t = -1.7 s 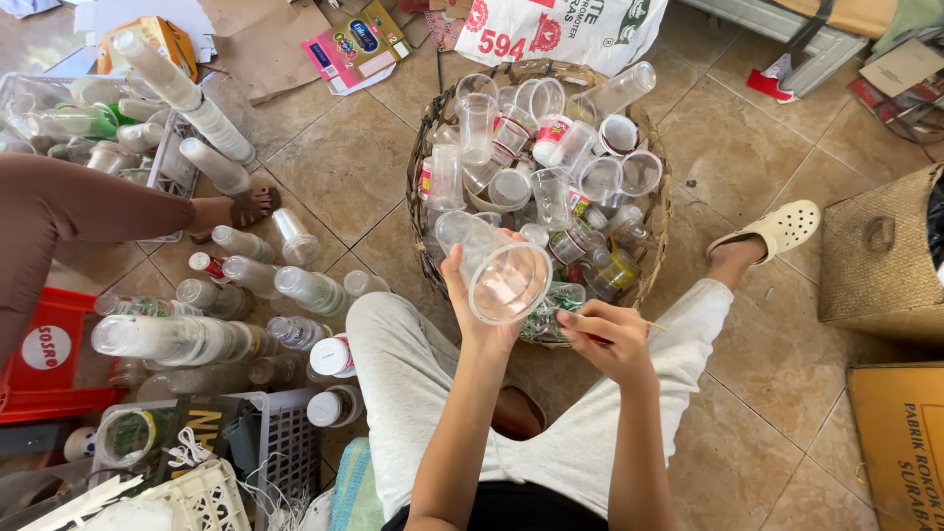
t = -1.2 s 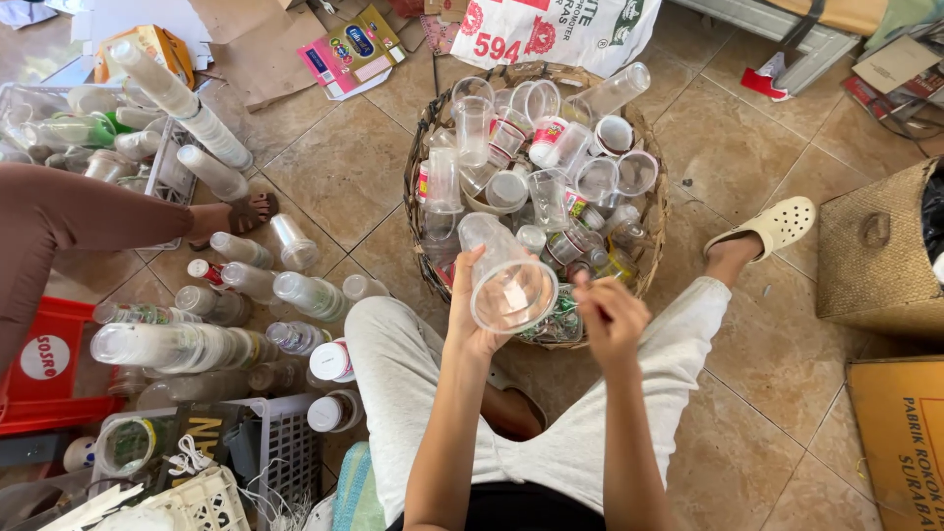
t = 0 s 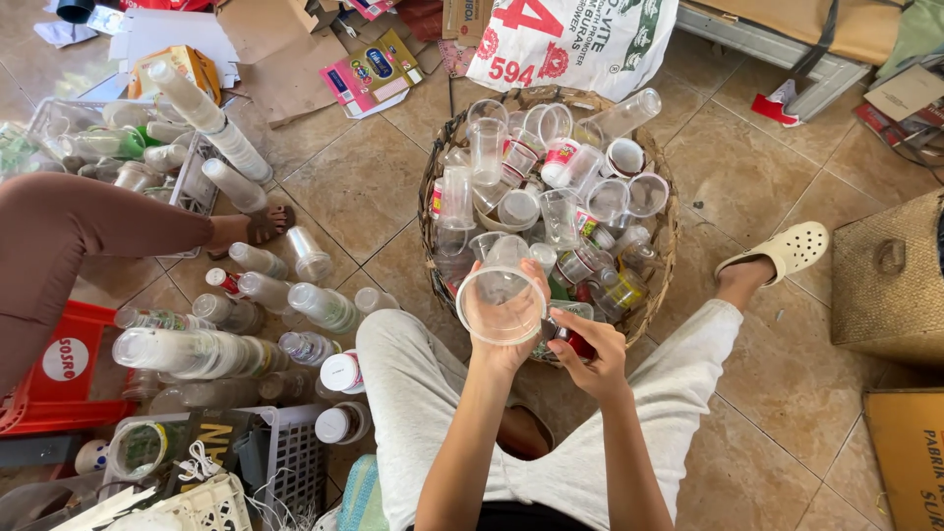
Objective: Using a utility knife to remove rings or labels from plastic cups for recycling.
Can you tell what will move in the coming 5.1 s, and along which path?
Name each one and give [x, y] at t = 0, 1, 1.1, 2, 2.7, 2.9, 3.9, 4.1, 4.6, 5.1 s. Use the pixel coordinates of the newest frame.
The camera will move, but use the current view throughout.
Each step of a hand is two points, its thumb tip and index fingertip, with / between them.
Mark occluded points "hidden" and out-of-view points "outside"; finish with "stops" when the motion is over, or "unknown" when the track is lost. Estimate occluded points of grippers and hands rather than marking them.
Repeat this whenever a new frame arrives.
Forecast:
clear plastic cup: [500, 294] [503, 290] [503, 290] [502, 279] [508, 274] [512, 276] [491, 269] [501, 276] [513, 284] [518, 284]
red utility knife: [571, 339] [574, 333] [575, 333] [600, 324] [591, 324] [595, 325] [618, 338] [622, 340] [609, 362] [616, 351]
left hand: [473, 261]/[527, 261] [470, 257]/[522, 257] [470, 258]/[521, 256] [474, 255]/[516, 257] [494, 258]/[521, 255] [496, 259]/[526, 258] [481, 262]/[495, 244] [502, 277]/[502, 246] [532, 306]/[510, 246] [545, 305]/[518, 248]
right hand: [551, 340]/[551, 314] [562, 333]/[551, 305] [561, 332]/[552, 304] [591, 326]/[586, 292] [577, 317]/[572, 286] [582, 312]/[577, 282] [597, 314]/[605, 281] [590, 317]/[592, 307] [586, 324]/[589, 305] [595, 318]/[603, 299]

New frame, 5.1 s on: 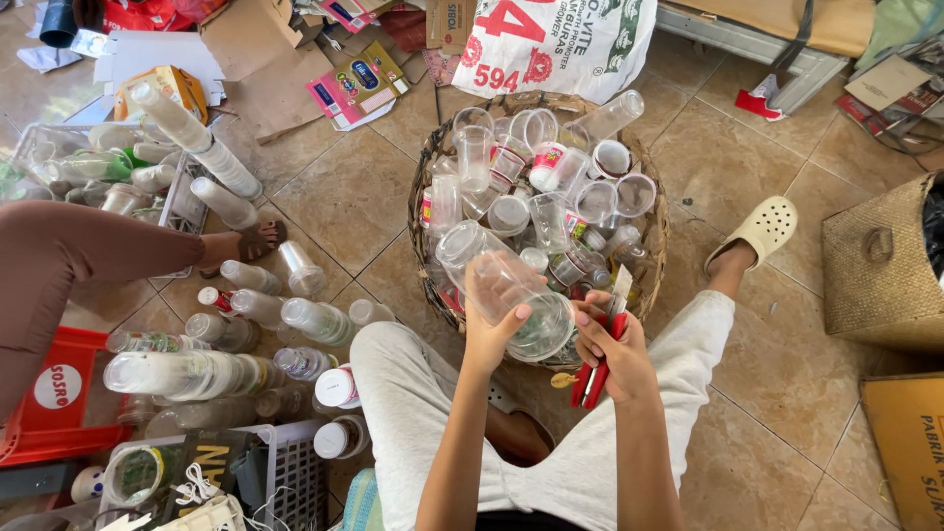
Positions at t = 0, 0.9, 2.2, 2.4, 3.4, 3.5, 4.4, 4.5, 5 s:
clear plastic cup: [503, 289] [451, 278] [507, 280] [509, 278] [510, 278] [506, 273] [505, 270] [509, 263] [470, 271]
red utility knife: [603, 351] [565, 328] [558, 341] [558, 337] [581, 322] [571, 324] [565, 321] [573, 315] [564, 350]
left hand: [529, 309]/[501, 254] [426, 270]/[457, 252] [526, 286]/[501, 276] [522, 290]/[507, 280] [536, 296]/[516, 262] [520, 294]/[505, 256] [541, 303]/[492, 254] [527, 291]/[501, 246] [474, 303]/[464, 251]
right hand: [581, 319]/[588, 301] [553, 327]/[553, 331] [535, 322]/[529, 321] [531, 323]/[528, 321] [559, 305]/[554, 303] [548, 311]/[543, 300] [579, 294]/[571, 279] [565, 302]/[557, 286] [532, 342]/[522, 339]

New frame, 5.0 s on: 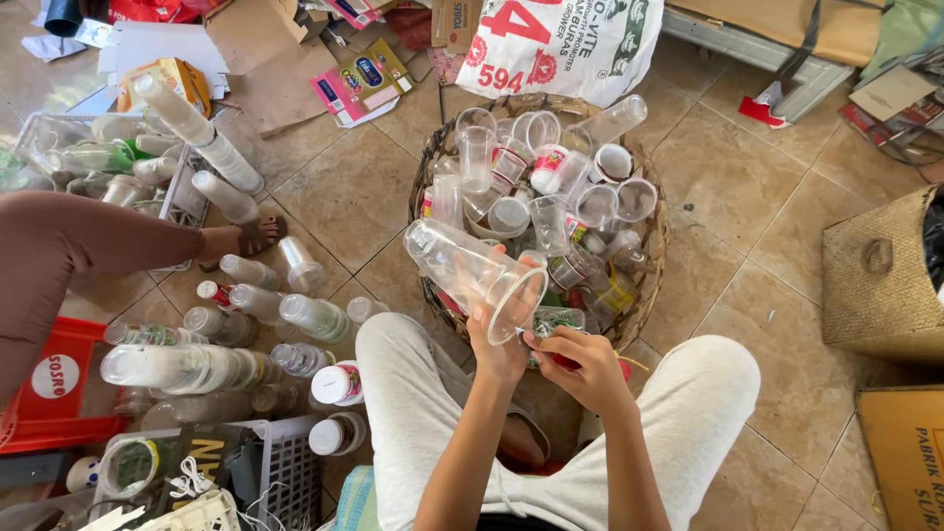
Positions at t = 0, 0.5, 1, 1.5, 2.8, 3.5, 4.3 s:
clear plastic cup: [475, 276] [490, 274] [492, 273] [496, 281] [507, 291] [507, 292] [524, 300]
red utility knife: [568, 358] [573, 356] [576, 346] [591, 351] [587, 351] [627, 339] [602, 329]
left hand: [479, 309]/[469, 255] [482, 300]/[513, 256] [479, 288]/[542, 310] [486, 295]/[515, 254] [476, 277]/[508, 256] [475, 274]/[512, 264] [495, 280]/[532, 277]
right hand: [536, 349]/[526, 346] [548, 345]/[537, 343] [549, 340]/[538, 335] [562, 338]/[552, 331] [558, 339]/[550, 333] [605, 321]/[605, 329] [584, 313]/[582, 311]

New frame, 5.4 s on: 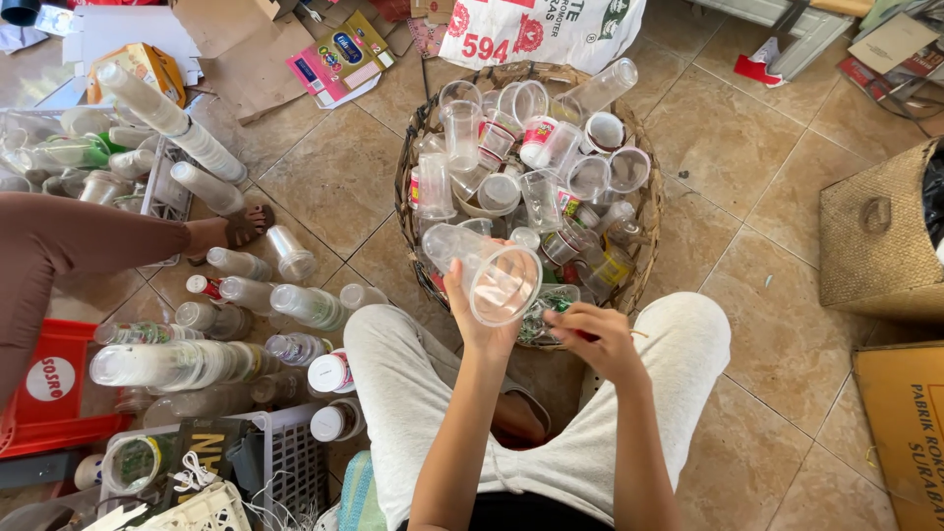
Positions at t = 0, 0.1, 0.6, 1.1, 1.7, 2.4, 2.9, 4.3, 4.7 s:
clear plastic cup: [484, 271] [478, 275] [480, 282] [481, 278] [472, 281] [480, 282] [501, 286] [482, 270] [493, 274]
red utility knife: [583, 332] [566, 338] [567, 340] [562, 334] [562, 335] [567, 337] [608, 310] [588, 312] [572, 320]
left hand: [448, 261]/[490, 238] [443, 269]/[477, 242] [447, 282]/[474, 243] [442, 280]/[474, 244] [441, 288]/[463, 245] [443, 280]/[480, 241] [482, 278]/[511, 251] [470, 267]/[496, 245] [504, 288]/[493, 238]
right hand: [553, 330]/[549, 325] [537, 334]/[529, 328] [537, 338]/[530, 336] [536, 327]/[525, 321] [535, 327]/[527, 324] [539, 330]/[534, 327] [588, 295]/[584, 297] [561, 282]/[577, 301] [537, 292]/[570, 299]

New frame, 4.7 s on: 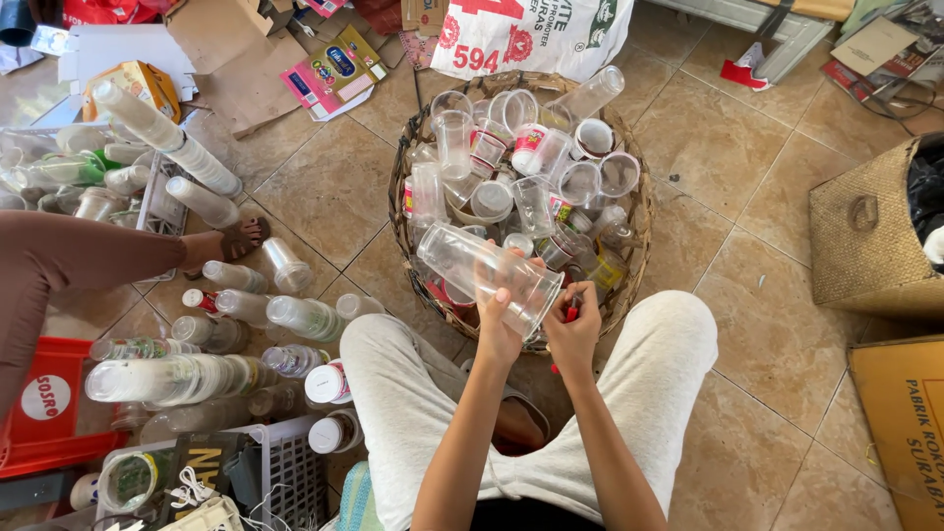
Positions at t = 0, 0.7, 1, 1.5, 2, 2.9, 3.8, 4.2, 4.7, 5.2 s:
clear plastic cup: [488, 277] [486, 273] [490, 277] [480, 273] [471, 274] [489, 280] [523, 289] [511, 277] [458, 236] [469, 261]
red utility knife: [568, 322] [548, 334] [556, 340] [546, 338] [553, 345] [607, 325] [613, 315] [582, 305] [521, 320] [546, 339]
left hand: [499, 291]/[488, 242] [499, 292]/[491, 235] [519, 312]/[491, 239] [494, 289]/[480, 236] [443, 265]/[478, 246] [451, 258]/[495, 255] [558, 286]/[538, 263] [528, 275]/[526, 262] [443, 235]/[467, 222] [451, 260]/[497, 237]
right hand: [533, 295]/[565, 301] [530, 334]/[521, 320] [535, 343]/[537, 338] [525, 341]/[530, 332] [528, 346]/[531, 341] [578, 309]/[585, 322] [587, 300]/[589, 317] [561, 292]/[567, 311] [493, 315]/[509, 326] [518, 338]/[536, 348]

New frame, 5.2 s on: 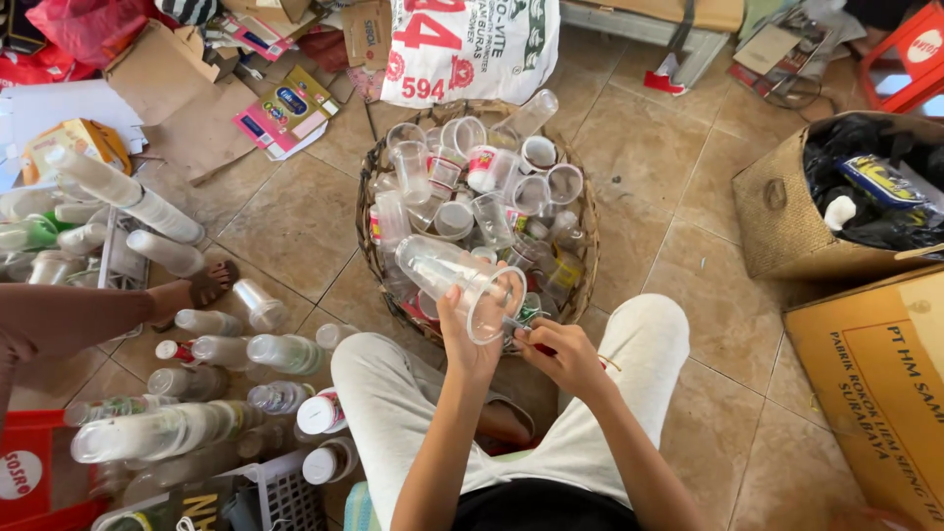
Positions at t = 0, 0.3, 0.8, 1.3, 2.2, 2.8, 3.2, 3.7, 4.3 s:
clear plastic cup: [462, 283] [481, 290] [483, 299] [486, 298] [445, 297] [445, 294] [451, 277] [478, 250] [462, 263]
red utility knife: [540, 344] [553, 354] [556, 348] [557, 342] [530, 338] [528, 359] [524, 331] [550, 316] [561, 354]
left hand: [446, 285]/[483, 259] [443, 284]/[491, 267] [441, 287]/[491, 272] [449, 287]/[490, 279] [411, 288]/[444, 284] [411, 282]/[446, 277] [412, 258]/[454, 257] [435, 233]/[484, 231] [456, 282]/[452, 223]
right hand: [515, 346]/[532, 353] [534, 351]/[546, 360] [538, 349]/[525, 316] [541, 339]/[522, 314] [516, 355]/[515, 301] [502, 357]/[486, 321] [513, 337]/[515, 324] [526, 294]/[531, 265] [538, 356]/[527, 340]

